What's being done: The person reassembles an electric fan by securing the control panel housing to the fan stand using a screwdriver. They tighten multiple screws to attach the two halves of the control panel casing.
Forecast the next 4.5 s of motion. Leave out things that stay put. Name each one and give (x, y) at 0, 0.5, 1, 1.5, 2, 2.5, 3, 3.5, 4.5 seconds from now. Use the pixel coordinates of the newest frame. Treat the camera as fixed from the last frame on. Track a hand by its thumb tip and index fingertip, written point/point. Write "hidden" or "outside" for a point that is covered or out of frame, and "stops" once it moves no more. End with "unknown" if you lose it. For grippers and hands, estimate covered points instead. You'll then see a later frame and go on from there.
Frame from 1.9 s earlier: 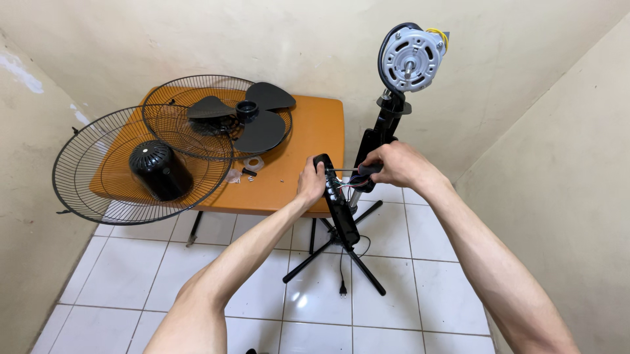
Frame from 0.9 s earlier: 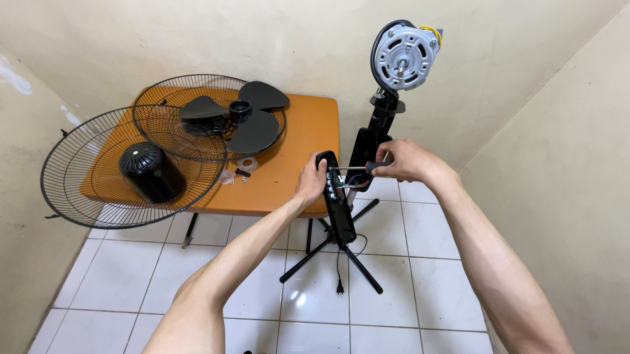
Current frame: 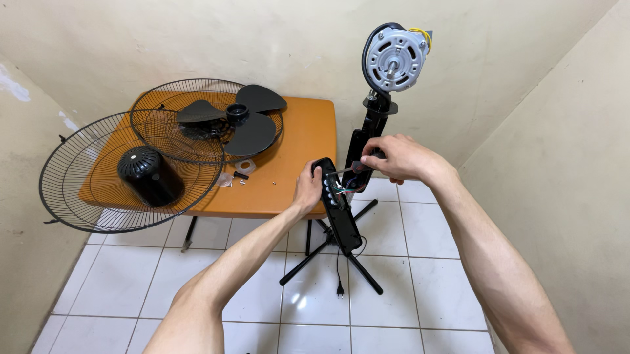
black control panel cover: (338, 206) (338, 206) (328, 189) (331, 194) (332, 196) (334, 192) (336, 197) (334, 197) (332, 201)
left hand: (318, 167)/(317, 162) (316, 169)/(315, 163) (310, 154)/(308, 148) (312, 157)/(310, 151) (312, 158)/(312, 152) (311, 156)/(310, 151) (315, 160)/(314, 154) stops
right hand: (365, 162)/(369, 161) (372, 171)/(369, 156) (367, 175)/(370, 150) (365, 163)/(374, 153) (371, 165)/(378, 150) (368, 175)/(367, 150) (368, 160)/(379, 152) (378, 174)/(374, 153) (376, 175)/(376, 157)

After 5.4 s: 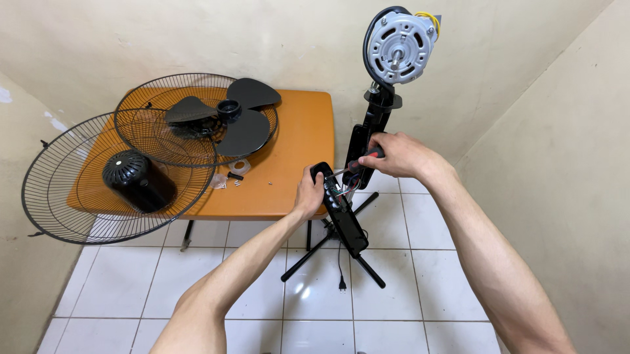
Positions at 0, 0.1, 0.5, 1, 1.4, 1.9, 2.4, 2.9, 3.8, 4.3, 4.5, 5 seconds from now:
black and red screwdriver: (358, 164) (357, 163) (357, 161) (358, 162) (356, 159) (361, 165) (360, 166) (358, 169) (349, 174) (351, 172) (353, 172) (357, 171)
black control panel cover: (341, 208) (343, 210) (344, 206) (344, 204) (345, 209) (343, 205) (344, 214) (343, 217) (359, 216) (347, 207) stops
left hand: (320, 172)/(315, 165) (321, 174)/(316, 167) (321, 170)/(317, 163) (319, 168)/(320, 163) (318, 169)/(319, 165) (318, 168)/(317, 162) (320, 172)/(320, 167) (320, 175)/(320, 171) (322, 184)/(322, 185) (316, 180)/(313, 174) (318, 178)/(313, 169) (321, 176)/(316, 167)
right hand: (362, 163)/(375, 156) (362, 163)/(374, 154) (362, 158)/(374, 152) (369, 168)/(379, 152) (357, 159)/(385, 163) (375, 171)/(379, 153) (375, 174)/(378, 158) (370, 173)/(377, 160) (350, 173)/(360, 161) (359, 179)/(366, 160) (367, 180)/(371, 164) (361, 171)/(378, 164)

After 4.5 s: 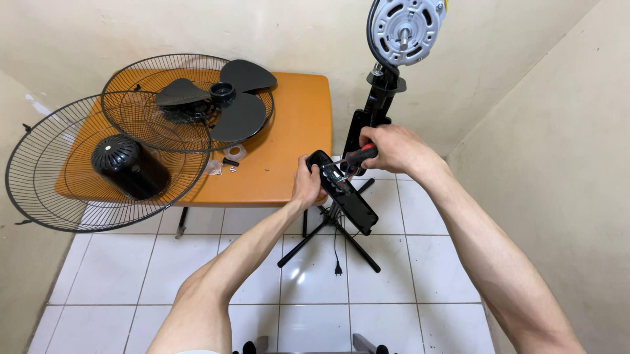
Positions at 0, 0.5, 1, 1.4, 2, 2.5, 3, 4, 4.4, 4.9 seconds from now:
black and red screwdriver: (352, 157) (357, 157) (359, 156) (357, 159) (357, 155) (357, 160) (352, 161) (369, 168) (366, 173) (369, 160)
black control panel cover: (344, 192) (343, 193) (346, 194) (343, 196) (347, 199) (349, 205) (351, 198) (335, 180) stops
left hand: (316, 164)/(310, 155) (319, 162)/(314, 153) (322, 163)/(318, 153) (320, 162)/(316, 152) (323, 166)/(319, 158) (323, 169)/(319, 159) (322, 171)/(316, 161) (316, 155)/(313, 141) (317, 154)/(315, 139) (313, 150)/(312, 138)
right hand: (367, 166)/(371, 150) (361, 157)/(379, 150) (379, 166)/(379, 147) (368, 161)/(382, 152) (373, 158)/(369, 142) (369, 166)/(373, 150) (365, 168)/(367, 151) (385, 183)/(396, 173) (374, 181)/(387, 184) (386, 176)/(388, 161)

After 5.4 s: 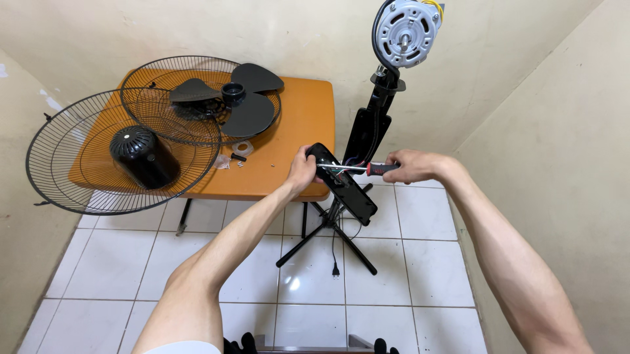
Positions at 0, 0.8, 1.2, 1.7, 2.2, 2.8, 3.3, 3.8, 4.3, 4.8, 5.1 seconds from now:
black and red screwdriver: (372, 169) (367, 174) (366, 171) (314, 142) (292, 153) (286, 159) (294, 156) (304, 154) (339, 156) (377, 192) (382, 195)
small metal screw: (273, 166) (273, 166) (273, 166) (273, 166) (273, 166) (273, 166) (273, 166) (273, 158) (298, 150) (332, 190) (336, 186)
left hand: (311, 155)/(312, 146) (314, 165)/(315, 155) (315, 164)/(313, 154) (277, 147)/(273, 137) (255, 170)/(251, 157) (258, 171)/(255, 158) (265, 170)/(264, 151) (277, 162)/(276, 159) (299, 157)/(299, 154) (328, 199)/(326, 193) (330, 194)/(332, 188)
right hand: (388, 179)/(394, 174) (368, 191)/(366, 185) (369, 181)/(370, 178) (330, 162)/(332, 144) (304, 158)/(299, 147) (293, 164)/(290, 153) (307, 161)/(304, 151) (317, 160)/(316, 147) (358, 162)/(354, 157) (397, 206)/(393, 194) (399, 205)/(399, 193)

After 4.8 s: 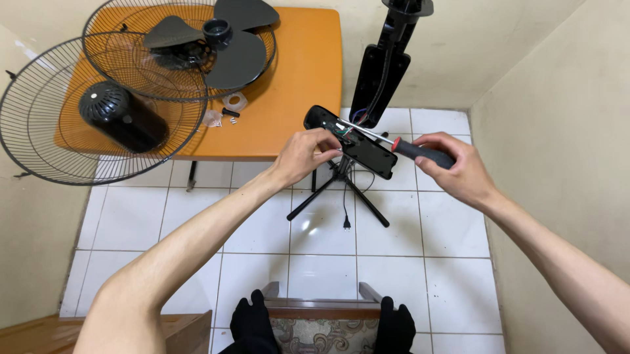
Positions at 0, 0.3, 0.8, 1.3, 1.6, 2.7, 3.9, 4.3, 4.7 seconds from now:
black and red screwdriver: (397, 146) (404, 151) (415, 152) (422, 151) (424, 151) (417, 152) (426, 141) (433, 150) (422, 158)
small metal screw: (341, 149) (345, 144) (356, 139) (359, 138) (359, 137) (355, 139) (358, 128) (376, 140) (368, 150)
left hand: (339, 154)/(337, 147) (341, 150)/(343, 142) (352, 144)/(354, 136) (355, 141)/(357, 135) (354, 140)/(355, 133) (355, 141)/(356, 132) (356, 138)/(357, 123) (343, 158)/(346, 129) (342, 159)/(349, 117)
right hand: (420, 162)/(416, 147) (424, 162)/(425, 148) (437, 163)/(437, 152) (447, 162)/(446, 149) (449, 161)/(448, 149) (442, 164)/(442, 150) (444, 158)/(445, 138) (451, 163)/(450, 146) (439, 170)/(438, 156)

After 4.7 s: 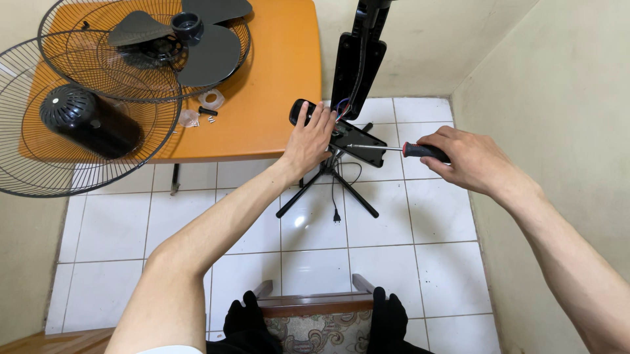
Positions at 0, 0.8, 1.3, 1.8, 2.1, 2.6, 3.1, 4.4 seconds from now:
black and red screwdriver: (407, 149) (414, 149) (400, 143) (394, 140) (389, 138) (382, 136) (376, 131) (370, 126)
small metal screw: (349, 146) (359, 148) (354, 135) (349, 134) (345, 133) hidden hidden hidden
left hand: (328, 155)/(332, 112) (327, 154)/(331, 126) (326, 155)/(332, 125) (327, 155)/(331, 125) (325, 153)/(331, 125) (322, 152)/(335, 119) (321, 150)/(334, 133) (322, 154)/(335, 134)
right hand: (424, 160)/(423, 146) (435, 161)/(431, 144) (418, 156)/(414, 139) (409, 154)/(405, 138) (401, 149)/(400, 137) (407, 143)/(395, 129) (390, 141)/(393, 126) (383, 126)/(383, 109)

